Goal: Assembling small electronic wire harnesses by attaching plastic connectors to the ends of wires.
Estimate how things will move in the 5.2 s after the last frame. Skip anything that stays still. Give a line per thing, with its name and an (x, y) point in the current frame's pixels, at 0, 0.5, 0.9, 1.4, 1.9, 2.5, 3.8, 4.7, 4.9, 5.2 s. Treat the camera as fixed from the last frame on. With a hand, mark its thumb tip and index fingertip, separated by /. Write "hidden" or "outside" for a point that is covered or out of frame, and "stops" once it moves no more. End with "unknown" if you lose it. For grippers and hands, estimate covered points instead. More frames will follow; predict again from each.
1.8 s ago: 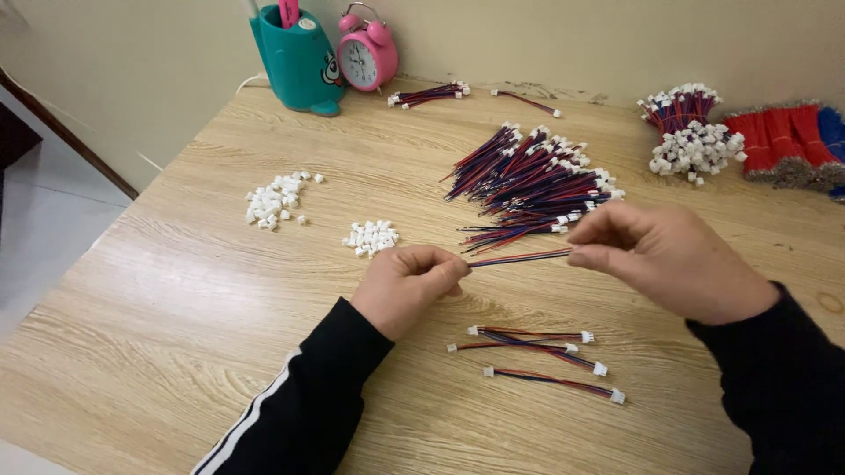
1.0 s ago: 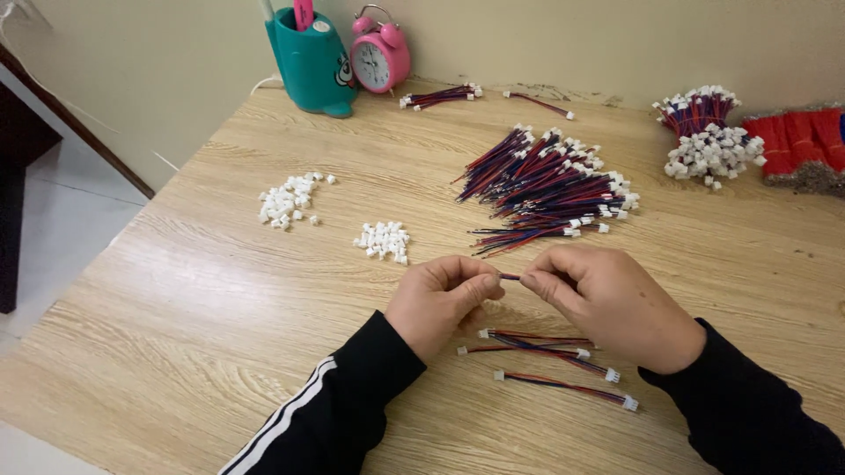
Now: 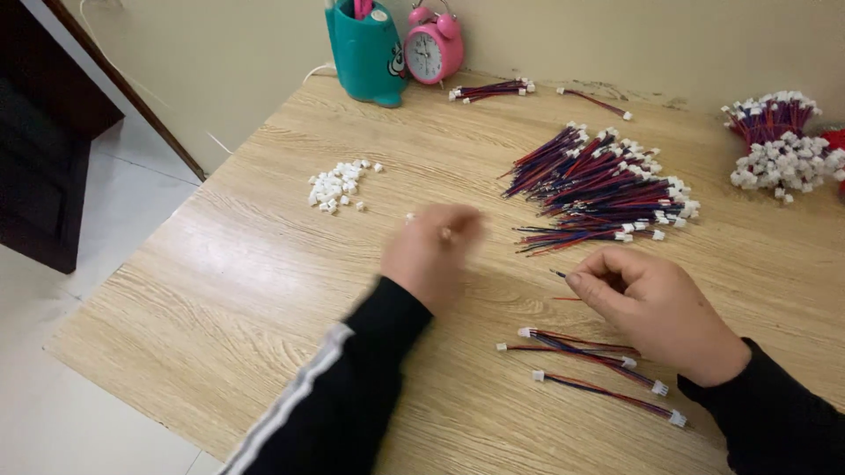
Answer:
left hand: (484, 231)/(483, 225) (469, 248)/(474, 235) (481, 250)/(469, 253) (532, 273)/(537, 267) (544, 285)/(545, 283) (545, 279)/(548, 278) (536, 272)/(546, 270) (543, 278)/(547, 273) stops

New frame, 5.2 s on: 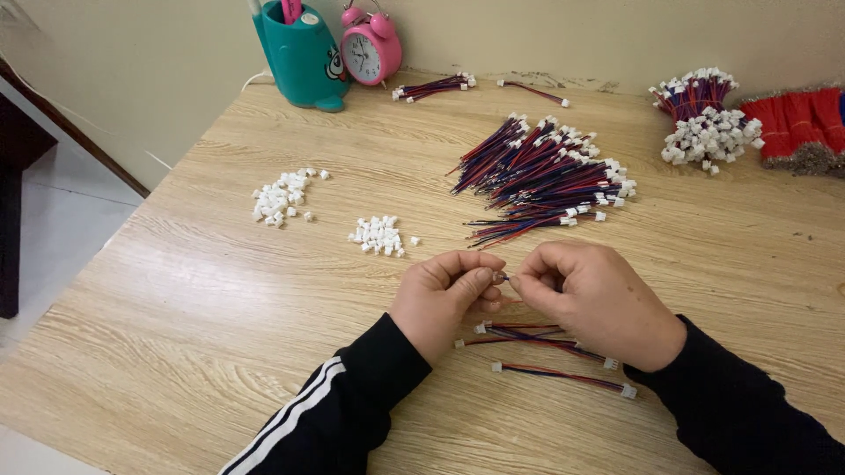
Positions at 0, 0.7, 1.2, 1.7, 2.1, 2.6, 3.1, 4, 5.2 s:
left hand: (491, 272)/(498, 264) (489, 274)/(498, 264) (485, 270)/(495, 262) (487, 271)/(496, 263) (491, 275)/(497, 266) (495, 279)/(501, 272) (492, 274)/(498, 273) (490, 269)/(494, 269) (482, 263)/(482, 247)

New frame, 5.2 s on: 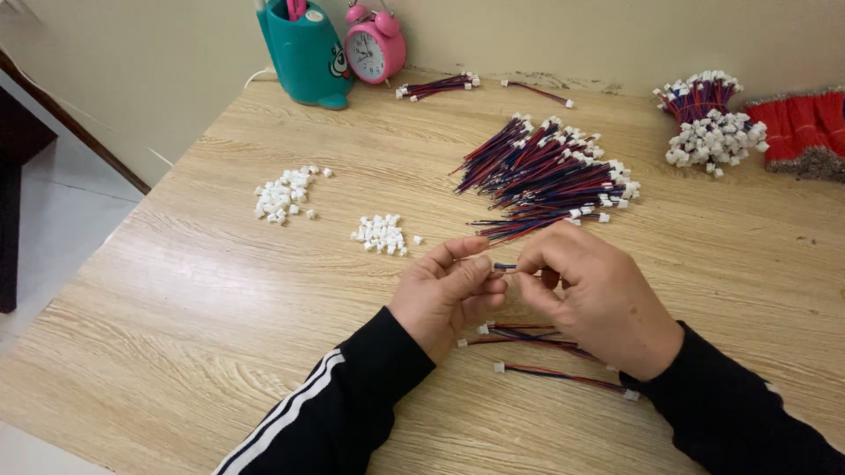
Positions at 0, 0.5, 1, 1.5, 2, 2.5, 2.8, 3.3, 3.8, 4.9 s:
red, blue and black wire harness: (512, 268) (513, 268) (514, 271) (516, 274) (511, 274) (546, 298) (544, 320) stops
red, blue and black wire harness: hidden hidden hidden hidden hidden hidden (527, 226) (528, 232) (524, 240) (530, 245)
small white plastic connector: (492, 267) (495, 268) (495, 270) (499, 274) (503, 273) (495, 291) (490, 302) (482, 320) stops
left hand: (487, 263)/(486, 247) (489, 265)/(488, 246) (489, 266)/(489, 250) (493, 270)/(491, 251) (499, 271)/(497, 249) (500, 277)/(503, 268) (515, 282)/(514, 285) (498, 248)/(498, 235) (493, 245)/(495, 242) (548, 248)/(553, 236)
right hand: (515, 275)/(516, 279) (519, 275)/(522, 282) (520, 274)/(527, 285) (525, 280)/(534, 290) (513, 276)/(523, 285) (598, 233)/(597, 223) (569, 231)/(572, 216) (571, 237)/(569, 221) (566, 245)/(564, 229) (566, 253)/(557, 215)

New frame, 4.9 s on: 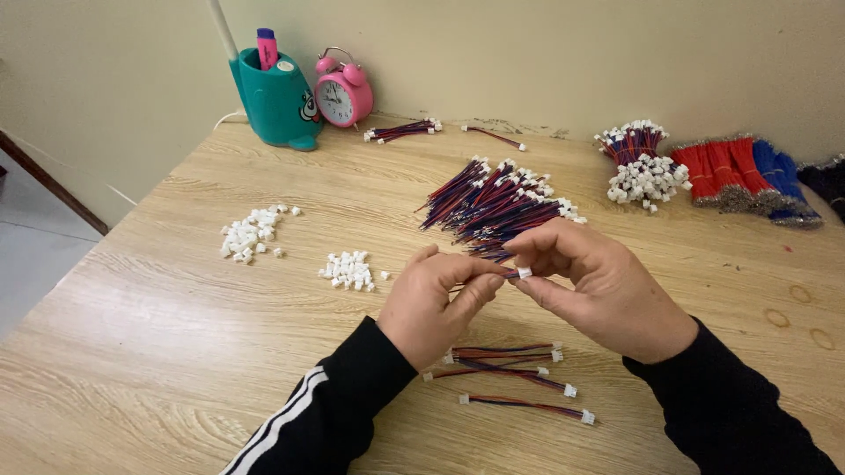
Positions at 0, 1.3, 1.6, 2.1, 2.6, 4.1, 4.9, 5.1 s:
red, blue and black wire harness: (486, 278) (490, 285) (488, 289) (491, 299) stops
left hand: (502, 280)/(507, 270) (466, 287)/(468, 279) (467, 284)/(468, 285) (473, 295)/(471, 296) (393, 268)/(388, 262) (470, 297)/(475, 288) (474, 299)/(477, 287) (476, 300)/(480, 290)
right hand: (518, 285)/(508, 250) (505, 285)/(504, 297) (501, 286)/(500, 297) (495, 302)/(491, 312) (492, 295)/(503, 312) (495, 299)/(498, 307) stops

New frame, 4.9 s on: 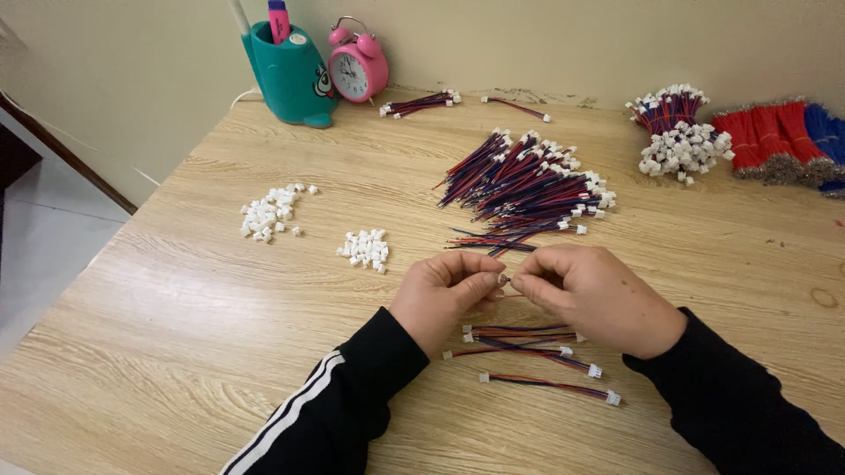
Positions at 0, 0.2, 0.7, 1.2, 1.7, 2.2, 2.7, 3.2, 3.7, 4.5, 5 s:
red, blue and black wire harness: (512, 280) (513, 279) (510, 281) (509, 270) (511, 267) (509, 269) (509, 267) (506, 270) (505, 268) (521, 319) (521, 319)
left hand: (495, 277)/(499, 264) (498, 278)/(501, 268) (502, 279)/(507, 281) (489, 261)/(488, 261) (488, 267)/(485, 254) (488, 267)/(486, 254) (487, 267)/(486, 250) (490, 269)/(488, 252) (495, 268)/(495, 253) (484, 279)/(493, 267) (514, 276)/(511, 243)
right hand: (520, 282)/(518, 289) (519, 279)/(518, 285) (511, 282)/(518, 294) (507, 271)/(506, 281) (516, 272)/(526, 282) (517, 272)/(521, 283) (518, 269)/(523, 281) (514, 273)/(520, 283) (509, 272)/(515, 278) (543, 250)/(545, 244) (527, 273)/(517, 265)

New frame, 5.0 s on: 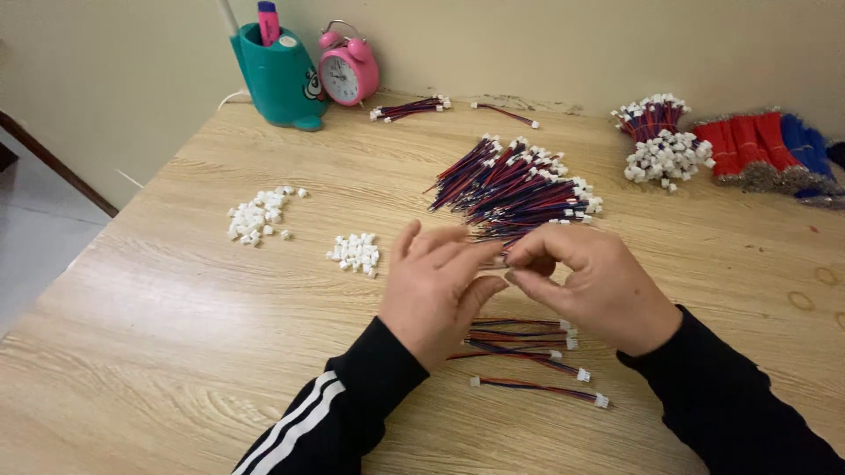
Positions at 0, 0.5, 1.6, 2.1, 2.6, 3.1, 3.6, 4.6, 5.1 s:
red, blue and black wire harness: (503, 260) (504, 262) (496, 270) (492, 270) (497, 269) (494, 272) (492, 281) (498, 283) (498, 284)
left hand: (502, 277)/(500, 245) (448, 270)/(448, 283) (474, 269)/(478, 274) (471, 263)/(477, 268) (477, 264)/(478, 264) (462, 262)/(463, 264) (381, 278)/(374, 277) (477, 288)/(475, 268) (482, 294)/(480, 274)
right hand: (515, 275)/(506, 266) (553, 261)/(554, 260) (514, 266)/(506, 276) (500, 267)/(496, 275) (509, 269)/(503, 266) (502, 273)/(511, 291) (497, 282)/(507, 298) (507, 286)/(505, 293) (504, 288)/(508, 295)

